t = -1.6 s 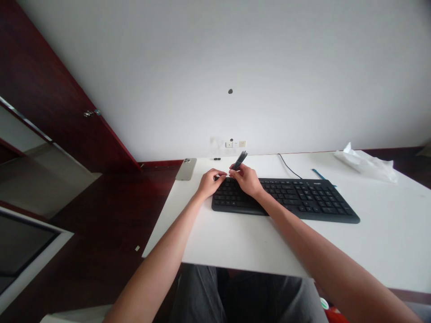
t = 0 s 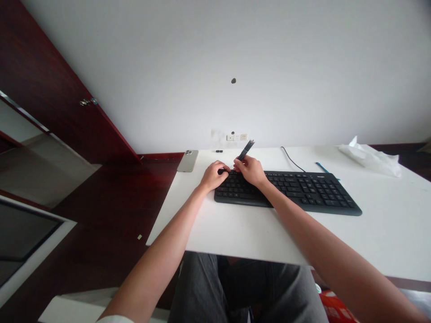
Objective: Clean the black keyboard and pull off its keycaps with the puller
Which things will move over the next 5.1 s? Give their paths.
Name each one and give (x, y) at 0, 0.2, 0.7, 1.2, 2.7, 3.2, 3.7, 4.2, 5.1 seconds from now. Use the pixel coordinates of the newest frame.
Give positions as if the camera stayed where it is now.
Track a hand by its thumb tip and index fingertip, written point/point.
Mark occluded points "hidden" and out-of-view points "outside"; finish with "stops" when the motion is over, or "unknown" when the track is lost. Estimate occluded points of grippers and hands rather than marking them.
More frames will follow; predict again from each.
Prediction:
dark keycap puller with brush end: (244, 152) (242, 152) (236, 153) (236, 156) (249, 148) (248, 149) (250, 146) (248, 148) (252, 151)
black keycap: hidden hidden (227, 171) (228, 170) (218, 165) (219, 165) (228, 154) (227, 153) (225, 151)
left hand: (225, 172)/(230, 172) (224, 172)/(230, 172) (226, 173)/(230, 169) (234, 170)/(233, 170) (215, 164)/(217, 164) (217, 164)/(219, 165) (228, 153)/(228, 156) (227, 150)/(227, 153) (229, 171)/(233, 170)

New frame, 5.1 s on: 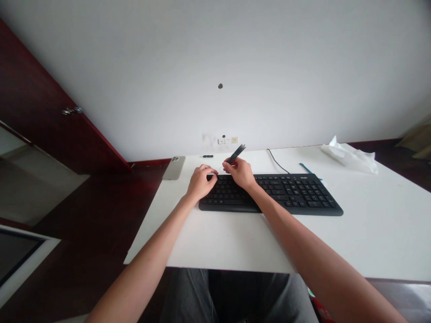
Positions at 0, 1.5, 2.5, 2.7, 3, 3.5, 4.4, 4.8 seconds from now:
black keycap: hidden (221, 177) (216, 176) (217, 177) (218, 177) (215, 168) (215, 165) (217, 156)
left hand: (214, 176)/(218, 175) (222, 177)/(221, 177) (217, 176)/(219, 177) (217, 177)/(219, 177) (218, 177)/(219, 177) (215, 166)/(215, 167) (214, 166)/(215, 167) (217, 158)/(217, 160)

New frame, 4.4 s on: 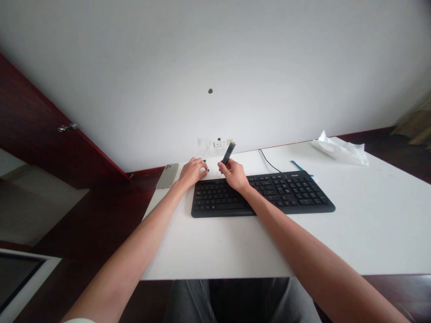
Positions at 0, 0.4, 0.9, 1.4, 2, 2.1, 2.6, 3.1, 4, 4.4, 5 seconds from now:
dark keycap puller with brush end: (228, 154) (229, 153) (228, 154) (228, 153) (228, 154) (228, 154) (228, 154) (227, 155) (232, 161) (227, 161) (219, 165)
black keycap: (207, 170) (209, 161) (209, 160) (211, 162) (210, 161) stops
left hand: (207, 171)/(208, 172) (209, 162)/(210, 165) (210, 162)/(211, 162) (212, 163)/(211, 165) (209, 161)/(209, 163) (208, 160)/(208, 162) (207, 160)/(207, 163) (209, 177)/(211, 175) (209, 182)/(218, 183) (210, 182)/(217, 183) (219, 181)/(218, 180)
right hand: (219, 163)/(220, 168) (219, 163)/(221, 168) (219, 163)/(220, 168) (219, 163)/(221, 168) (219, 163)/(221, 168) (219, 163)/(221, 168) (219, 163)/(220, 168) (218, 163)/(220, 167) (220, 168)/(222, 168) (219, 172)/(220, 174) (212, 177)/(214, 179)

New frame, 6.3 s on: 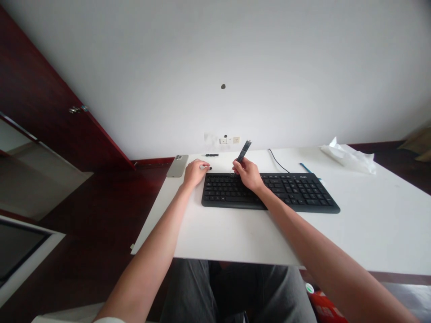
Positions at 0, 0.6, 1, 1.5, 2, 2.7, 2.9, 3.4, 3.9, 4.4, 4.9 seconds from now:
black keycap: (210, 168) (213, 166) (218, 159) (222, 152) stops
left hand: (209, 167)/(209, 167) (211, 167)/(213, 168) (219, 162)/(220, 163) (221, 154)/(222, 156) (219, 156)/(220, 154) (229, 178)/(232, 175) (227, 178)/(231, 176) (227, 177)/(230, 174) (234, 176)/(233, 175) (230, 175)/(231, 171) (230, 175)/(233, 173)

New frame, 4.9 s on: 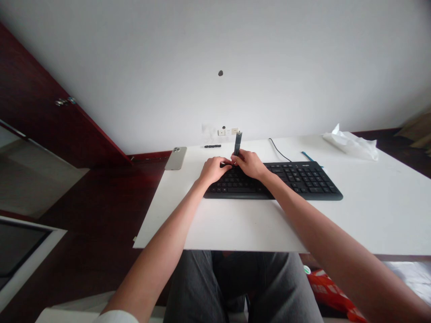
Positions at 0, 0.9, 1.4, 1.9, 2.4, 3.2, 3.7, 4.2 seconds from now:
dark keycap puller with brush end: (238, 144) (239, 148) (239, 150) (238, 152) (248, 142) (251, 141) (252, 140) (254, 138)
black keycap: hidden (233, 166) (233, 167) (232, 167) (233, 166) (220, 163) (233, 165) (213, 162)
left hand: (231, 167)/(233, 164) (234, 166)/(231, 166) (235, 166)/(231, 166) (235, 165)/(232, 164) (233, 165)/(233, 165) (223, 163)/(230, 164) (231, 168)/(235, 168) (213, 160)/(214, 161)
right hand: (232, 157)/(235, 162) (233, 159)/(232, 161) (232, 160)/(230, 161) (231, 161)/(230, 162) (237, 152)/(236, 154) (240, 149)/(239, 153) stops

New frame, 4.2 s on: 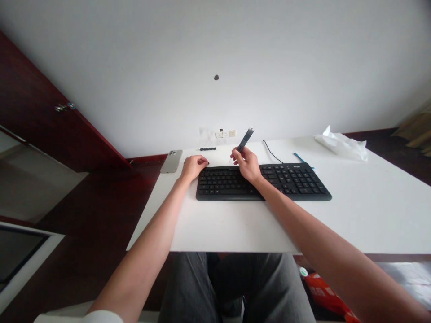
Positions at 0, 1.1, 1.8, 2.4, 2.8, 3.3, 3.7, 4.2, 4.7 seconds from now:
black keycap: (207, 164) (212, 156) (217, 154) (214, 155) (215, 156) (219, 150) stops
left hand: (207, 162)/(208, 163) (213, 158)/(215, 159) (215, 155)/(219, 152) (215, 157)/(217, 156) (213, 157)/(214, 158) (219, 151)/(219, 153) (218, 147)/(219, 149) (217, 146)/(218, 145) (229, 168)/(230, 166)

